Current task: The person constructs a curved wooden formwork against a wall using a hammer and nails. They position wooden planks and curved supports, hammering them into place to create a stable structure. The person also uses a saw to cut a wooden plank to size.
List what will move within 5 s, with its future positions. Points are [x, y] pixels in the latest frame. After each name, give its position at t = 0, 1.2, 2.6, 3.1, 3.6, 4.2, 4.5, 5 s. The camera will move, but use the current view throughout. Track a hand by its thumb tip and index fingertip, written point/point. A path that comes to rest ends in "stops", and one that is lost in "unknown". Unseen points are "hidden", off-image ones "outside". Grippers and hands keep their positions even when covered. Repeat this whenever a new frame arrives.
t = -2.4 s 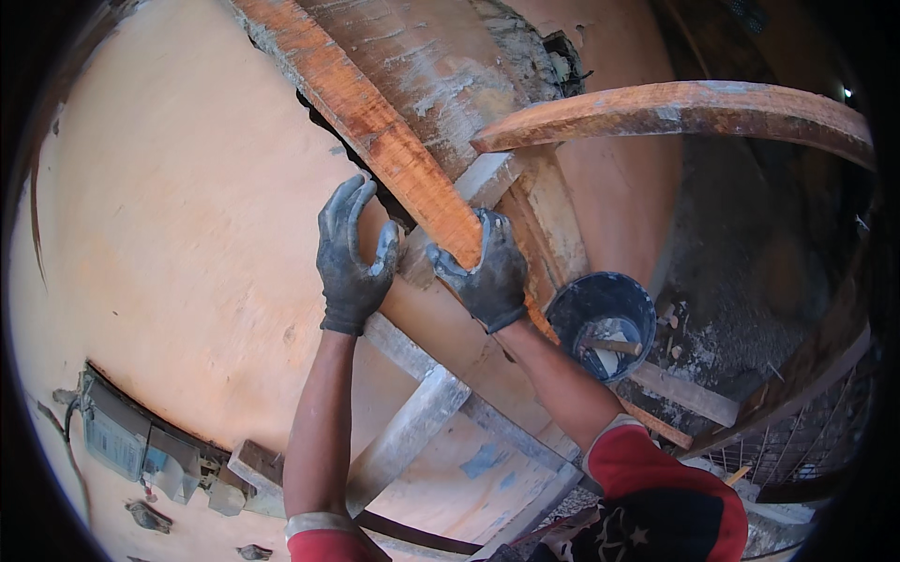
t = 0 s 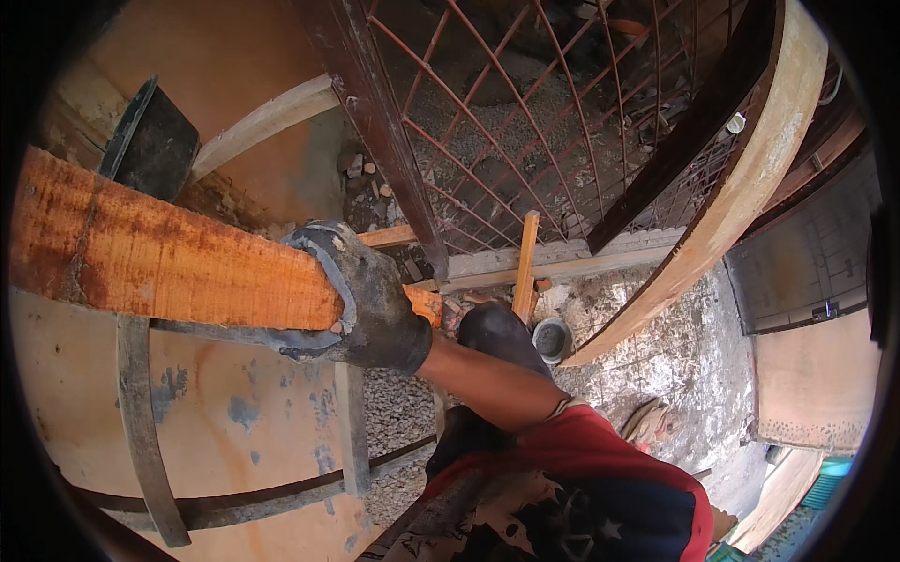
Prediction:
orange wooden plank with paint stains: [302, 288] [486, 461] [444, 480] [450, 476] [463, 472] [441, 395] [433, 384] [432, 386]
hand saw with orange handle: hidden hidden [450, 316] [453, 317] [482, 321] [523, 347] [499, 340] [499, 346]
right hand: [276, 336]/[290, 243] [505, 442]/[479, 440] [478, 318]/[480, 313] [461, 324]/[462, 327] [505, 326]/[504, 317] [553, 362]/[554, 350] [533, 351]/[532, 334] [546, 354]/[531, 343]

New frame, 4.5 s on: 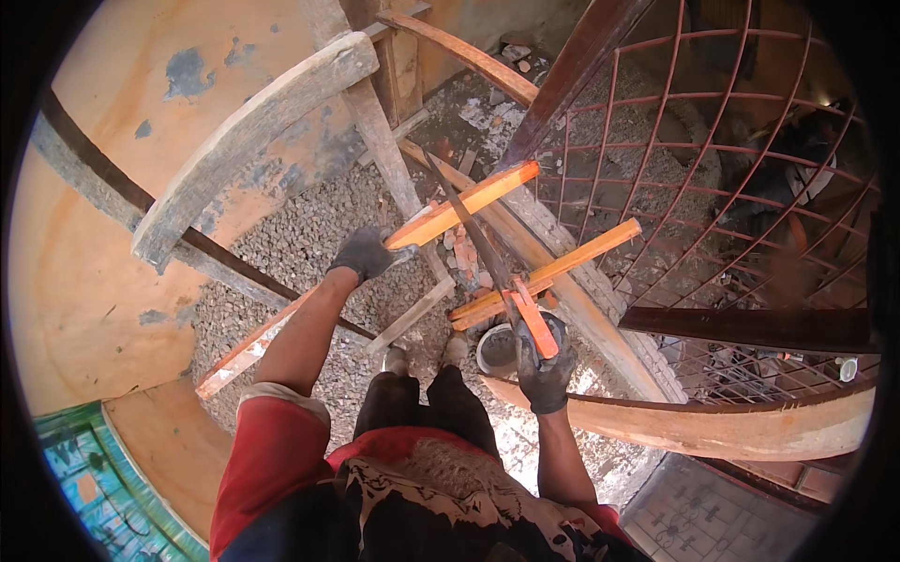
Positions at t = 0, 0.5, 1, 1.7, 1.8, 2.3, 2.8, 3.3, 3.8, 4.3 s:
orange wooden plank with paint stains: [373, 250] [369, 252] [360, 259] [360, 261] [358, 262] [358, 262] [358, 264] [358, 265] [362, 250] [363, 250]
hand saw with orange handle: [503, 278] [496, 285] [445, 278] [442, 289] [444, 295] [453, 305] [444, 295] [441, 288] [417, 264] [427, 275]
left hand: [414, 250]/[392, 242] [401, 245]/[381, 241] [387, 248]/[374, 249] [375, 242]/[369, 248] [373, 242]/[367, 247] [376, 239]/[367, 245] [381, 235]/[367, 249] [376, 239]/[367, 244] [376, 251]/[362, 248] [378, 261]/[366, 248]
right hand: [519, 336]/[544, 317] [528, 356]/[530, 324] [469, 327]/[469, 301] [469, 338]/[463, 312] [473, 342]/[468, 316] [482, 341]/[472, 311] [470, 331]/[456, 300] [464, 318]/[450, 293] [424, 295]/[422, 263] [437, 309]/[434, 271]

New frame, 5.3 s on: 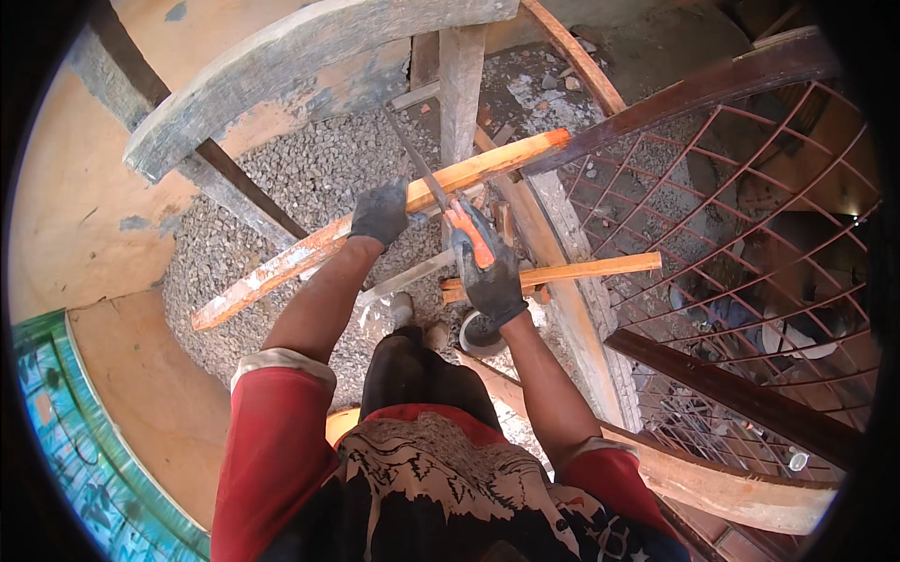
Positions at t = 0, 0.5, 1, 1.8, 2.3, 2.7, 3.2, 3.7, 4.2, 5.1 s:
hand saw with orange handle: [447, 207] [469, 255] [473, 259] [478, 270] [472, 256] [440, 191] [432, 195] [437, 208] [445, 217] [431, 180]
right hand: [455, 238]/[453, 209] [476, 290]/[475, 256] [489, 290]/[485, 258] [500, 314]/[492, 281] [491, 297]/[482, 270] [468, 239]/[459, 210] [458, 250]/[452, 222] [459, 248]/[457, 212] [464, 267]/[461, 231] [448, 246]/[453, 217]

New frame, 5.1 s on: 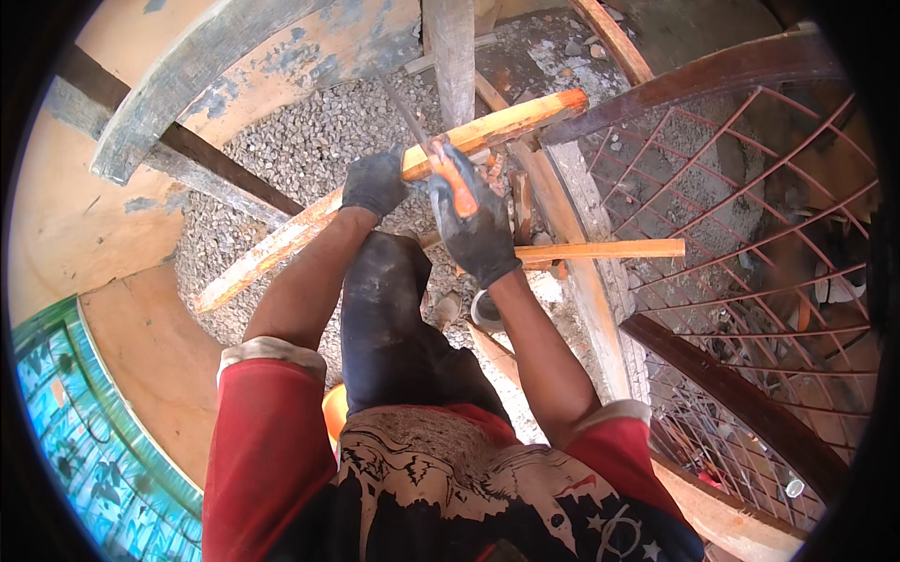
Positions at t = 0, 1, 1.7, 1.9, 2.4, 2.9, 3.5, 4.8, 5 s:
hand saw with orange handle: [430, 150] [438, 181] [489, 292] [426, 142] [426, 144] [428, 155] [477, 258] [450, 186] [460, 211]
right hand: [447, 223]/[453, 192] [457, 238]/[457, 200] [510, 334]/[499, 301] [436, 196]/[439, 163] [444, 199]/[441, 170] [451, 211]/[447, 177] [496, 303]/[489, 271] [468, 226]/[462, 192] [486, 262]/[476, 227]

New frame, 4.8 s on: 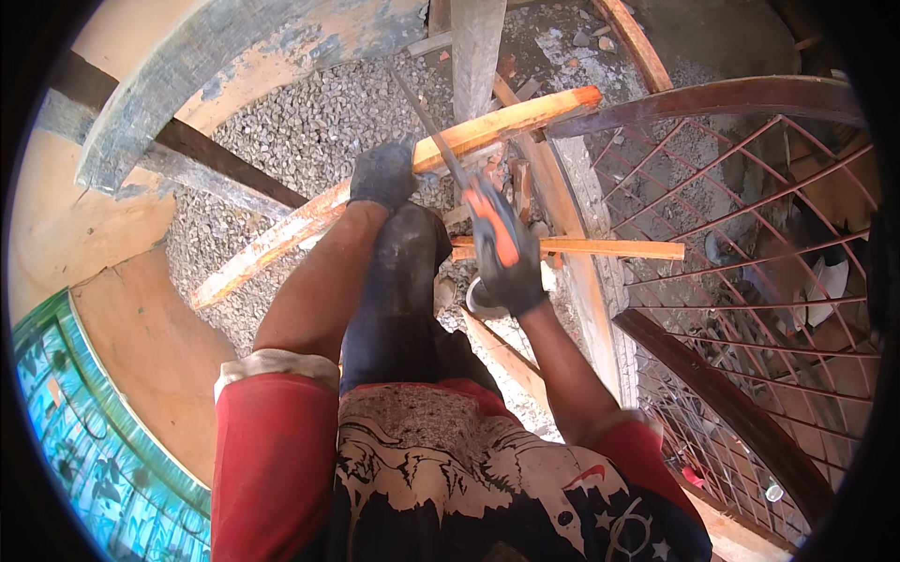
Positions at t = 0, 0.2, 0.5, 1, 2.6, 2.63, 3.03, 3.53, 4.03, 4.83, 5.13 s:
hand saw with orange handle: [465, 187] [474, 213] [470, 193] [475, 206] [442, 144] [443, 155] [456, 157] [452, 149] [447, 142] [508, 296] [445, 161]
left hand: [410, 168]/[410, 149] [406, 174]/[405, 153] [412, 174]/[409, 154] [415, 171]/[409, 153] [415, 183]/[408, 161] [412, 188]/[407, 166] [413, 169]/[411, 149] [412, 170]/[408, 148] [410, 169]/[408, 148] [401, 178]/[385, 157] [412, 174]/[393, 158]
right hand: [482, 229]/[478, 194] [498, 266]/[490, 230] [484, 239]/[483, 202] [489, 249]/[487, 213] [463, 202]/[465, 169] [461, 203]/[464, 170] [467, 193]/[470, 154] [459, 187]/[458, 159] [451, 181]/[456, 150] [512, 343]/[524, 307] [443, 206]/[452, 168]

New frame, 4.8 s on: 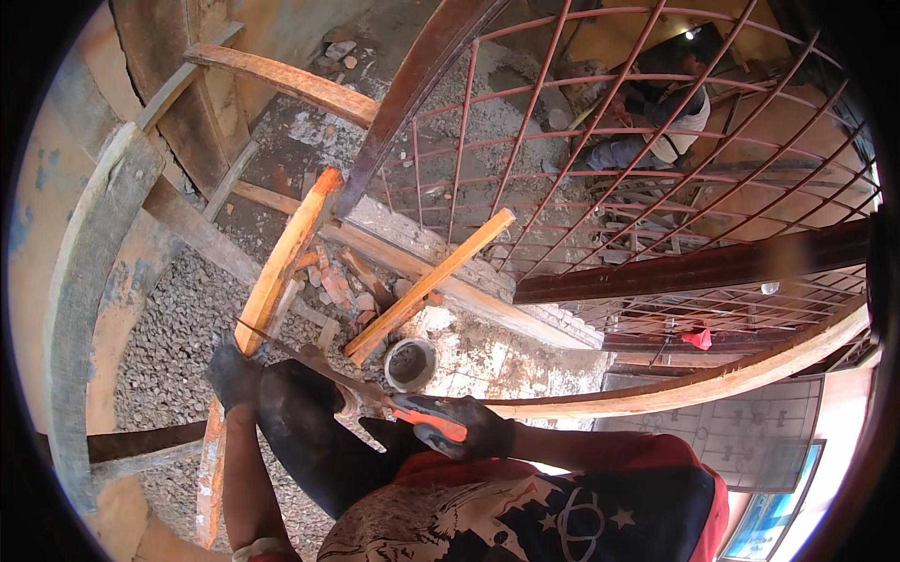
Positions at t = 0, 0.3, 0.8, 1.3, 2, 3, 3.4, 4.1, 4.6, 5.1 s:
hand saw with orange handle: [373, 396] [256, 334] [265, 337] [278, 343] [395, 391] [396, 391] [367, 380] [342, 367] [340, 367] [357, 367]
left hand: [255, 353]/[233, 345] [258, 345]/[238, 342] [261, 347]/[242, 341] [260, 353]/[242, 344] [256, 348]/[241, 338] [250, 348]/[237, 336] [255, 352]/[239, 338] [259, 348]/[237, 335] [253, 351]/[239, 341] [263, 335]/[239, 329]
right hand: [409, 424]/[388, 396] [280, 367]/[264, 335] [295, 365]/[278, 342] [312, 373]/[295, 347] [443, 414]/[409, 399] [431, 407]/[400, 393] [407, 402]/[381, 383] [373, 392]/[349, 365] [378, 402]/[354, 372] [403, 396]/[382, 373]

